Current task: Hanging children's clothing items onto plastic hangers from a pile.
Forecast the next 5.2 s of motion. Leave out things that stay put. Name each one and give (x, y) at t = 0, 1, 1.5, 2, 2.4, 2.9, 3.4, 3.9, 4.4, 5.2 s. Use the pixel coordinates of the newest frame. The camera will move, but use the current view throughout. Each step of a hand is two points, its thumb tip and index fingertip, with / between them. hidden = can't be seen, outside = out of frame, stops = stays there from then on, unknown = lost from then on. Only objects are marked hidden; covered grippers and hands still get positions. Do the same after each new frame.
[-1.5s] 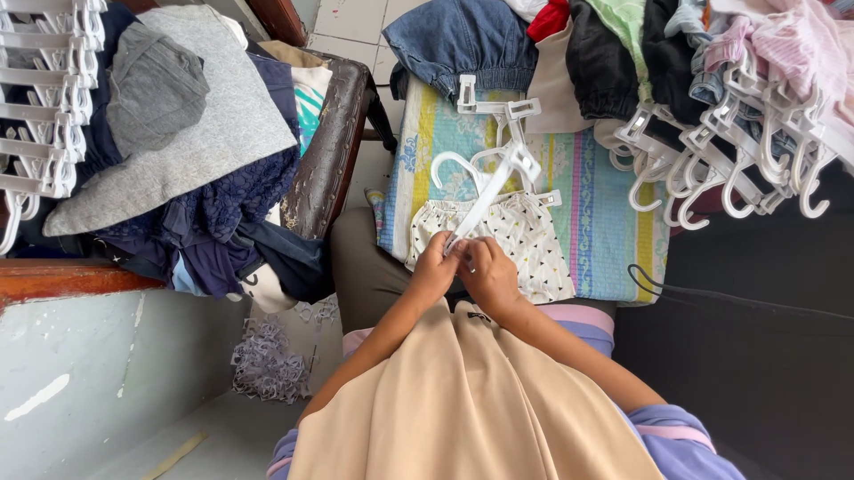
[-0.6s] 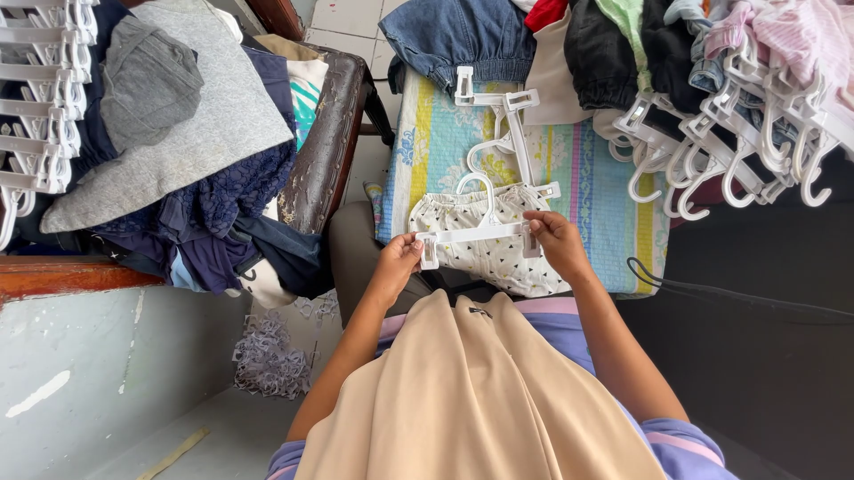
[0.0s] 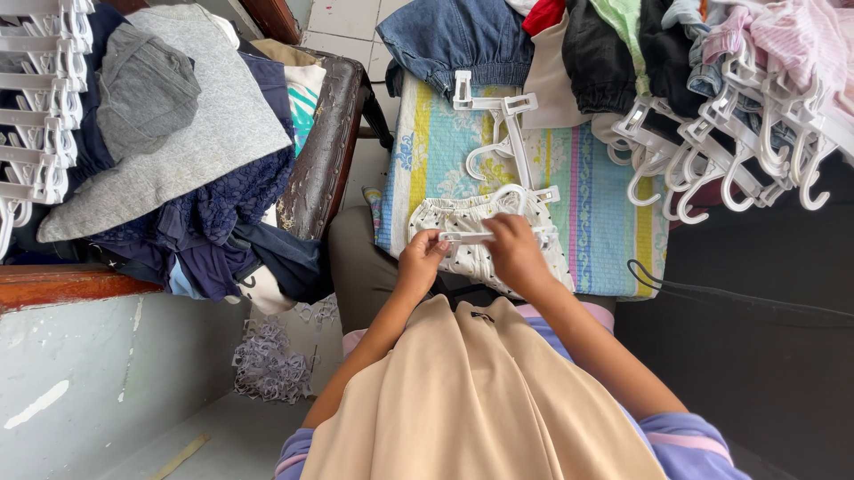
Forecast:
white plastic clip hanger: (491, 229) (505, 181) (507, 181) (500, 179) (494, 178) (489, 178) (489, 175) (492, 177) (488, 181) (479, 192)
white polka-dot shorts: (480, 243) (442, 233) (435, 233) (430, 234) (429, 241) (428, 249) (428, 253) (428, 257) (432, 260) (430, 267)
left hand: (445, 241)/(443, 235) (433, 218)/(435, 206) (435, 214)/(431, 210) (429, 209)/(428, 208) (425, 212)/(423, 210) (423, 211)/(423, 212) (422, 212)/(424, 212) (423, 219)/(420, 213) (418, 222)/(418, 220) (412, 217)/(410, 216)
right hand: (489, 236)/(487, 218) (454, 187)/(452, 180) (452, 187)/(451, 182) (443, 191)/(443, 188) (437, 192)/(438, 192) (434, 193)/(434, 192) (433, 194)/(430, 194) (437, 194)/(435, 196) (430, 192)/(427, 193) (423, 209)/(419, 200)

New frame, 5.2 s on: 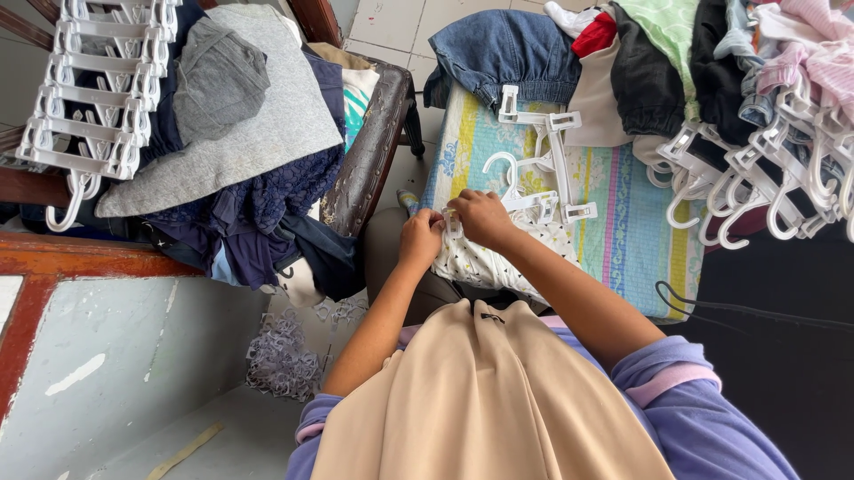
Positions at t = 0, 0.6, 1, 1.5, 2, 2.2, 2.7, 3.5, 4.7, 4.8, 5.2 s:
white plastic clip hanger: (510, 201) (495, 198) (472, 207) (481, 205) (479, 187) (471, 188) (466, 192) (465, 198) (561, 167) (587, 156) (588, 166)
white polka-dot shorts: (496, 256) (501, 250) (506, 249) (506, 249) (502, 249) (500, 248) (509, 249) (516, 245) (515, 222) (526, 196) (528, 196)
left hand: (442, 222)/(440, 221) (482, 207)/(485, 190) (528, 196)/(523, 191) (529, 195)/(524, 193) (517, 180)/(518, 173) (515, 178)/(513, 170) (508, 173)/(503, 168) (514, 180)/(507, 181) (440, 245)/(422, 224) (442, 243)/(424, 224) (480, 249)/(475, 223)
right hand: (454, 215)/(449, 205) (531, 239)/(530, 226) (530, 247)/(529, 226) (529, 246)/(529, 230) (519, 212)/(526, 199) (513, 211)/(519, 207) (519, 208)/(521, 203) (528, 191)/(530, 186) (606, 198)/(604, 196) (615, 198)/(616, 199) (605, 208)/(627, 200)

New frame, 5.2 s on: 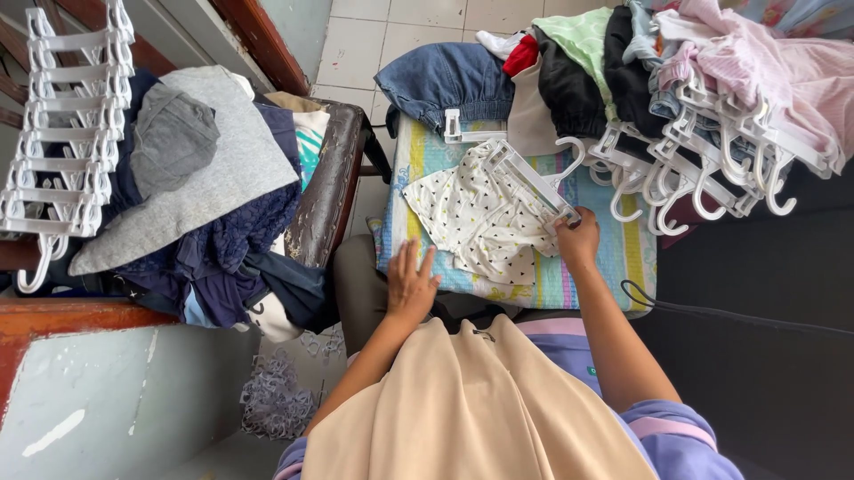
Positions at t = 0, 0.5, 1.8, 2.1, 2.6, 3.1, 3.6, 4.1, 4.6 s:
white plastic clip hanger: (536, 183) (523, 188) (743, 114) hidden hidden hidden hidden hidden hidden
white polka-dot shorts: (486, 216) (494, 214) (769, 26) stops
light gray shorts: (229, 163) (229, 163) (229, 163) (229, 163) (229, 163) (229, 163) (221, 177) (227, 205) (214, 199)
dark gray garment: (173, 137) (173, 137) (173, 137) (173, 137) (173, 137) (173, 137) (173, 137) (173, 137) (190, 150)
left hand: (441, 272)/(433, 248) (472, 285)/(462, 276) (469, 278)/(457, 243) (465, 288)/(460, 260) (245, 250)/(233, 236) (241, 234)/(200, 215) (248, 232)/(202, 212) (233, 244)/(186, 226) (190, 192)/(145, 163)
right hand: (559, 220)/(580, 210) (559, 218)/(561, 209) (696, 91)/(706, 101) (464, 239)/(461, 220) (457, 241)/(451, 228) (333, 202)/(329, 189) (281, 165)/(275, 161) (268, 200)/(266, 201) (272, 215)/(271, 212)

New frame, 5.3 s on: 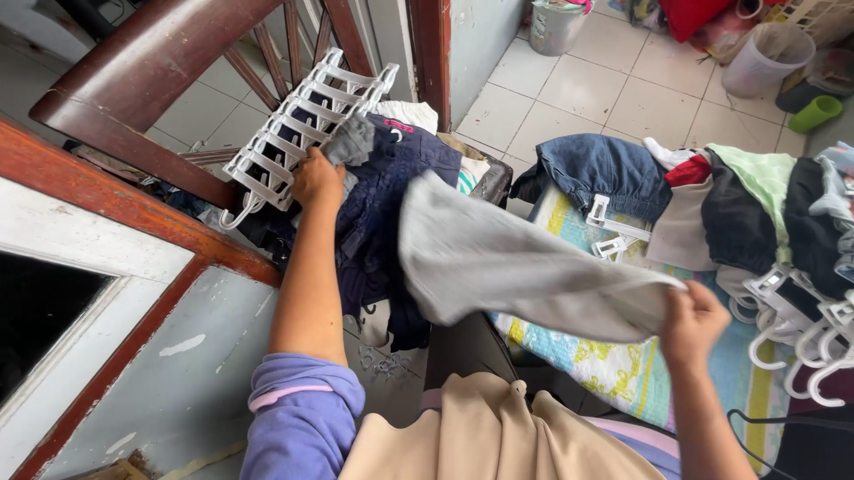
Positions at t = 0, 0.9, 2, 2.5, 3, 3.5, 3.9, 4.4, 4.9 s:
light gray shorts: (520, 267) (542, 310) (605, 289) (575, 358) (588, 361) (565, 362) (571, 364) (562, 368) (562, 369)
white plastic clip hanger: (611, 249) (611, 249) (611, 249) (611, 249) (611, 249) (628, 284) (659, 286) (618, 324) (626, 326)
dark gray garment: (348, 144) (378, 198) stops
left hand: (343, 165)/(318, 157) (409, 259)/(399, 230) (519, 268)/(516, 267) (521, 310)/(505, 294) (537, 311)/(525, 311) stops
right hand: (666, 290)/(664, 301) (586, 350)/(591, 318) (713, 361)/(720, 348) (648, 357)/(675, 346) (687, 359)/(699, 358) (629, 330)/(645, 315) (610, 325)/(627, 331) (580, 336)/(583, 341) (558, 322)/(558, 309)

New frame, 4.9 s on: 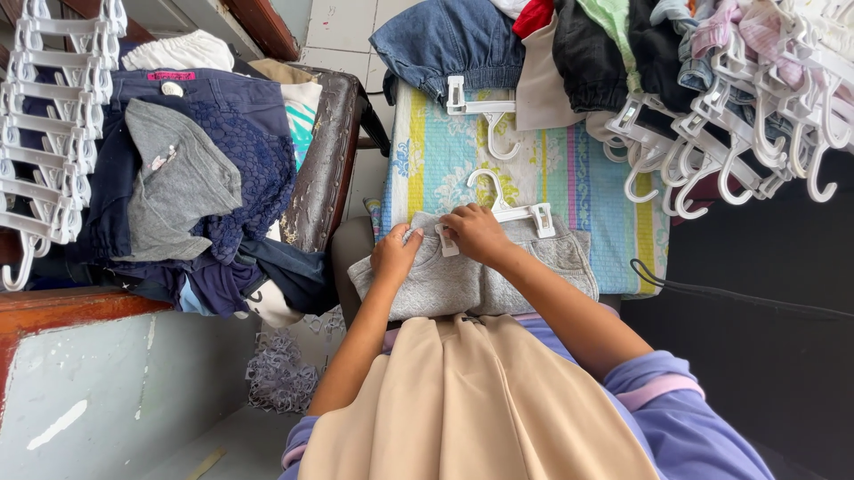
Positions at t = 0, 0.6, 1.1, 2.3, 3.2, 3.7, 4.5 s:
light gray shorts: (467, 273) (471, 271) (470, 272) (469, 275) (471, 268) (488, 269) (491, 266)
white plastic clip hanger: (502, 215) (501, 211) (503, 213) (504, 192) (479, 198) (471, 200) (466, 198)
left hand: (421, 229)/(412, 228) (421, 233)/(415, 232) (430, 224)/(417, 221) (431, 236)/(431, 227) (415, 225)/(407, 209) (523, 200)/(531, 183) (528, 189)/(521, 181)
right hand: (446, 231)/(443, 218) (444, 215)/(442, 211) (441, 216)/(441, 214) (443, 209)/(446, 203) (535, 217)/(530, 201) (539, 230)/(556, 218) (547, 223)/(550, 217)

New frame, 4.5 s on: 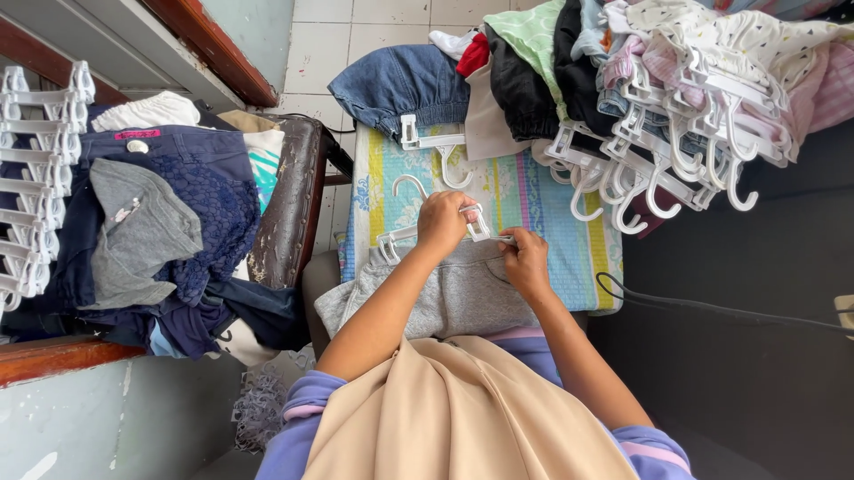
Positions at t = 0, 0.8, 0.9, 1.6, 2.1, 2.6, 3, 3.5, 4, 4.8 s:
white plastic clip hanger: (422, 227) (410, 226) (410, 227) (411, 230) (409, 231) (404, 233) (394, 230) (399, 232) (404, 237) (440, 230)
left hand: (477, 214)/(471, 207) (457, 209)/(451, 203) (459, 211)/(453, 205) (461, 214)/(456, 207) (459, 214)/(453, 208) (455, 216)/(448, 211) (440, 208)/(433, 204) (447, 215)/(441, 208) (456, 220)/(449, 214) (384, 255)/(369, 235)
right hand: (501, 245)/(503, 239) (497, 240)/(489, 235) (496, 238)/(487, 233) (491, 236)/(486, 229) (485, 224)/(479, 221) (480, 235)/(477, 223) (481, 258)/(481, 247) (478, 245)/(477, 235) (475, 237)/(476, 227) (495, 243)/(499, 227)

